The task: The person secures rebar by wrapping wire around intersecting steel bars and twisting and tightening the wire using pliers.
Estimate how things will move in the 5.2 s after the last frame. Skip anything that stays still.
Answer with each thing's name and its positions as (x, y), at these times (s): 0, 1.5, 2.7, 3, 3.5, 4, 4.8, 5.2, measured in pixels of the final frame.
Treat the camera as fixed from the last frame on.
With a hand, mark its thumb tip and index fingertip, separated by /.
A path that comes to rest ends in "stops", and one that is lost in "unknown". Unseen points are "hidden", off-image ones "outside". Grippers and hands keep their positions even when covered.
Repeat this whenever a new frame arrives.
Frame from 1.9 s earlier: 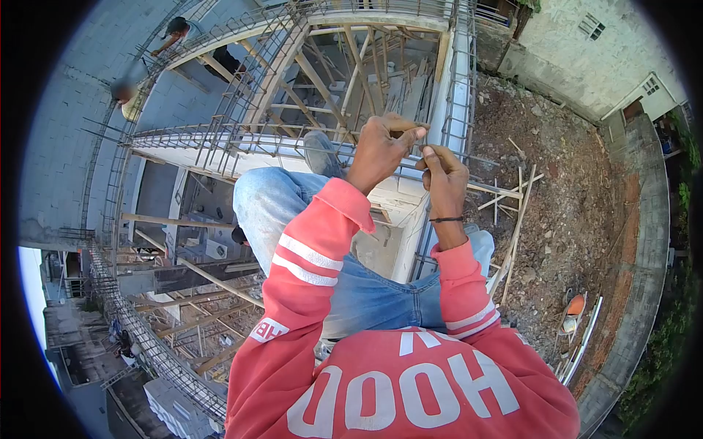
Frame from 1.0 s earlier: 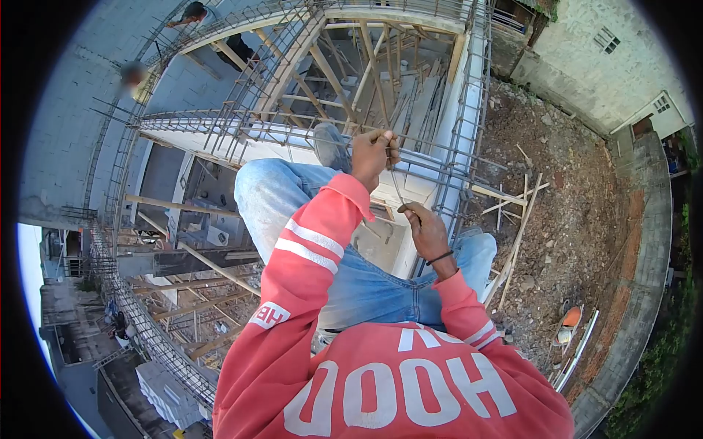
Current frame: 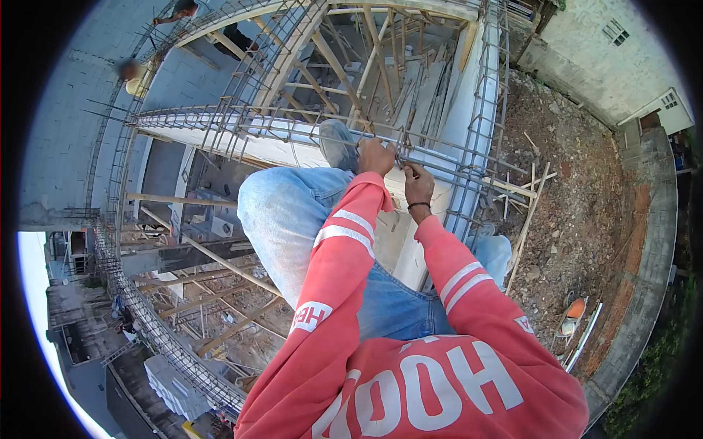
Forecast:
long steel tying pliers: hidden hidden (480, 218) (481, 214) (517, 172) (419, 237) (419, 195) (417, 197)
thin tie wire: (399, 160) (411, 168) (403, 168) (401, 160) (402, 168) stops
left hand: (385, 142)/(376, 138) (398, 156)/(404, 167) (404, 162)/(404, 172) (405, 165)/(397, 168) (398, 165)/(408, 168) (395, 169)/(390, 173) (396, 170)/(394, 179) (393, 172)/(391, 179)
right hand: (406, 167)/(405, 162) (417, 168)/(421, 168) (483, 210)/(495, 200) (486, 203)/(494, 198) (554, 137)/(538, 132) (415, 221)/(404, 216) (414, 194)/(414, 179) (413, 196)/(415, 179)

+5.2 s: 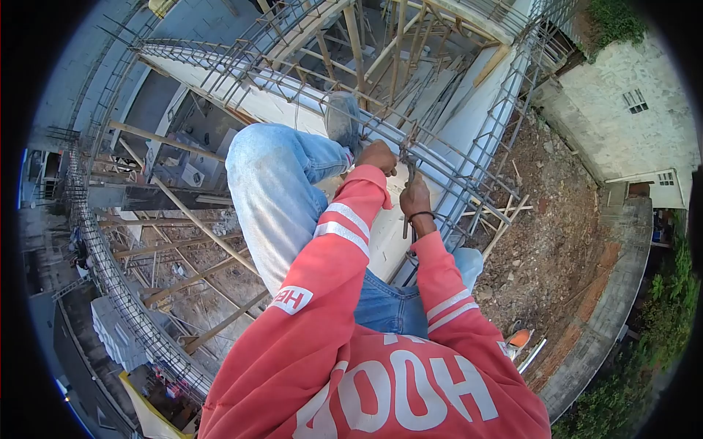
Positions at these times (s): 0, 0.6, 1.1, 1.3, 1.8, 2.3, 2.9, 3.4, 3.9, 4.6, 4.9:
long steel tying pliers: (410, 192) (402, 195) (404, 206) (415, 195) (405, 200) (406, 203) (406, 201) (400, 199) (401, 200) (403, 201) (410, 205)
left hand: (393, 161)/(389, 168) (403, 162)/(397, 167) (419, 161)/(427, 171) (419, 163)/(426, 169) (417, 163)/(422, 169) (415, 170)/(408, 174) (422, 168)/(419, 173) (417, 171)/(416, 172) (421, 167)/(417, 171) (420, 167)/(425, 172) (418, 167)/(419, 173)
right hand: (406, 191)/(412, 174) (397, 189)/(408, 180) (392, 196)/(395, 203) (408, 211)/(424, 205) (415, 204)/(400, 205) (398, 229)/(392, 215) (405, 221)/(395, 215) (399, 223)/(389, 205) (393, 214)/(389, 218) (396, 215)/(393, 220) (396, 222)/(416, 222)

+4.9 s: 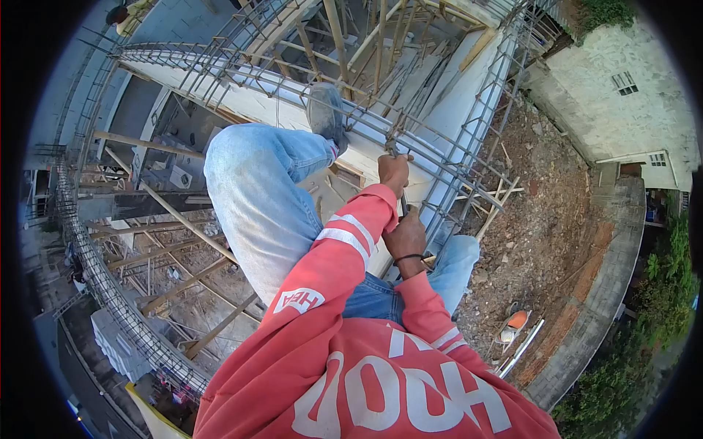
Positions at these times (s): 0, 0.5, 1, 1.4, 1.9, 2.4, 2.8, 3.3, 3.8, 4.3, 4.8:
long steel tying pliers: (400, 195) (390, 190) (392, 191) (391, 192) (390, 192) (394, 190) (388, 190) (382, 194) (391, 216) (487, 253) (506, 215)
thin tie wire: hidden hidden hidden hidden hidden hidden hidden hidden hidden (391, 149) (416, 150)
left hand: (406, 156)/(407, 162) (406, 150)/(407, 160) (403, 155)/(387, 161) (405, 150)/(404, 159) (399, 156)/(381, 160) (407, 155)/(391, 162) (395, 164)/(396, 162) (382, 152)/(386, 160) (388, 153)/(391, 158) (393, 160)/(391, 160) (418, 155)/(417, 158)
right hand: (386, 215)/(406, 213) (387, 209)/(383, 217) (374, 213)/(387, 216) (387, 213)/(383, 220) (366, 215)/(382, 209) (394, 210)/(382, 209) (390, 207)/(377, 210) (376, 231)/(374, 228) (397, 261)/(393, 246) (470, 268)/(472, 246) (499, 209)/(498, 206)

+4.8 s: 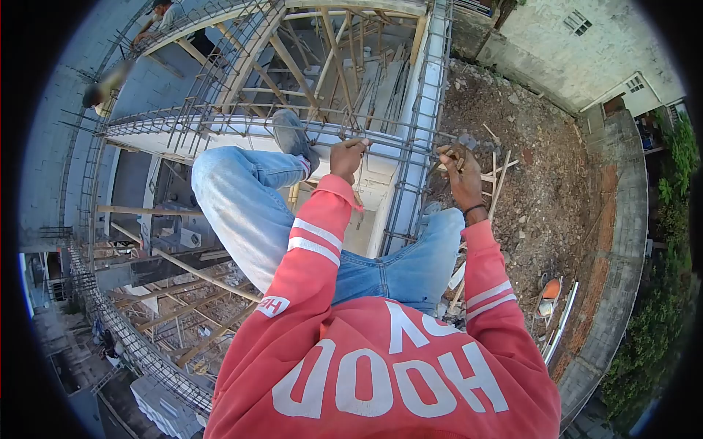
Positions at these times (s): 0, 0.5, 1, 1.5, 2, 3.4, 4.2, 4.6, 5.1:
long steel tying pliers: (454, 160) (435, 171) hidden hidden hidden hidden hidden (430, 178) hidden
thin tie wire: (364, 137) (361, 99) (407, 127) (406, 133) (437, 139) (439, 162) (452, 168) (419, 180) (359, 163)
left hand: (366, 141)/(367, 144) (361, 93)/(368, 97) (411, 112)/(414, 117) (400, 112)/(403, 114) (422, 133)/(423, 129) (435, 138)/(439, 145) (441, 169)/(426, 185) (420, 167)/(420, 173) (356, 155)/(358, 156)
right hand: (443, 156)/(444, 156) (428, 176)/(434, 165) (410, 137)/(404, 138) (417, 146)/(417, 138) (456, 150)/(453, 144) (447, 185)/(442, 182) (472, 167)/(462, 175) (417, 186)/(411, 196) (363, 168)/(362, 162)

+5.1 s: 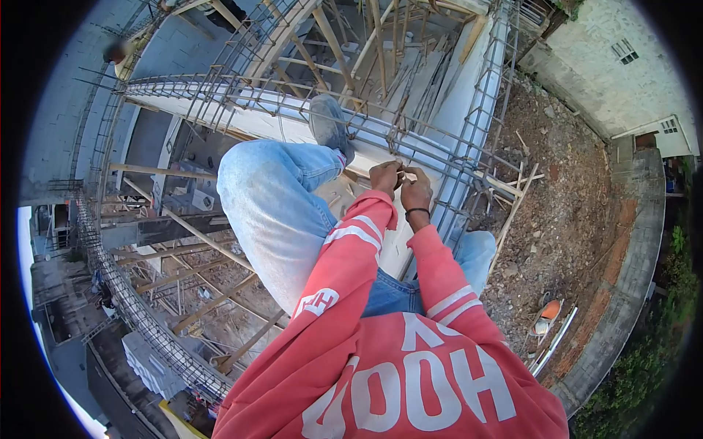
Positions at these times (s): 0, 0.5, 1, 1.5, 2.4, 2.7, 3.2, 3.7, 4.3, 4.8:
thin tie wire: (402, 171) (402, 143) hidden hidden hidden hidden hidden hidden hidden hidden
left hand: (399, 161)/(401, 163) (383, 159)/(374, 154) (386, 158)/(374, 151) (388, 159)/(375, 153) (387, 160)/(373, 152) (386, 158)/(373, 150) (388, 159)/(377, 150) (386, 159)/(373, 149) (381, 153)/(373, 147) (384, 154)/(377, 153)
right hand: (407, 179)/(406, 172) (412, 144)/(406, 137) (408, 135)/(400, 133) (413, 144)/(411, 142) (408, 137)/(404, 134) (408, 136)/(407, 135) (409, 134)/(405, 133) (404, 139)/(407, 134) (403, 139)/(398, 133) (400, 141)/(398, 141)

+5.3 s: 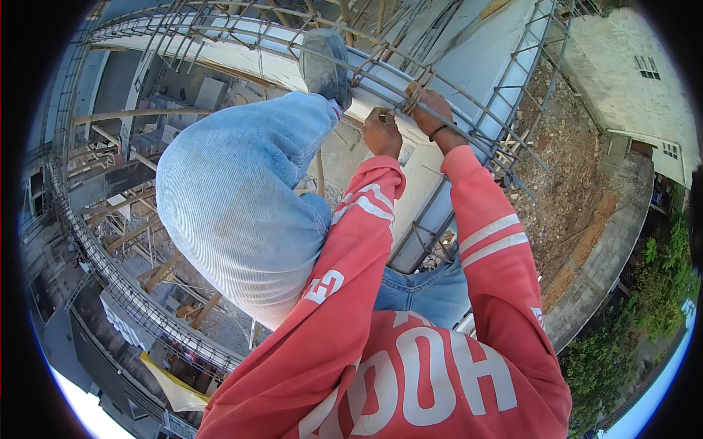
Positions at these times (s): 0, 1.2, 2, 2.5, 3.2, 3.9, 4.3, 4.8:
long steel tying pliers: hidden hidden hidden hidden hidden (490, 196) (498, 192) (580, 213)
thin tie wire: (393, 110) (403, 118) (403, 119) (408, 119) (405, 126) (406, 119) (408, 122) (407, 125)
left hand: (392, 112)/(388, 114) (397, 121)/(397, 125) (411, 115)/(409, 121) (408, 115)/(406, 124) (402, 129)/(399, 134) (399, 126)/(409, 130) (413, 130)/(407, 135) (405, 126)/(407, 127)
right hand: (410, 103)/(411, 91) (420, 119)/(421, 112) (402, 129)/(401, 126) (413, 125)/(421, 119) (404, 136)/(401, 132) (504, 185)/(521, 182) (504, 179)/(521, 180) (640, 222)/(615, 177)

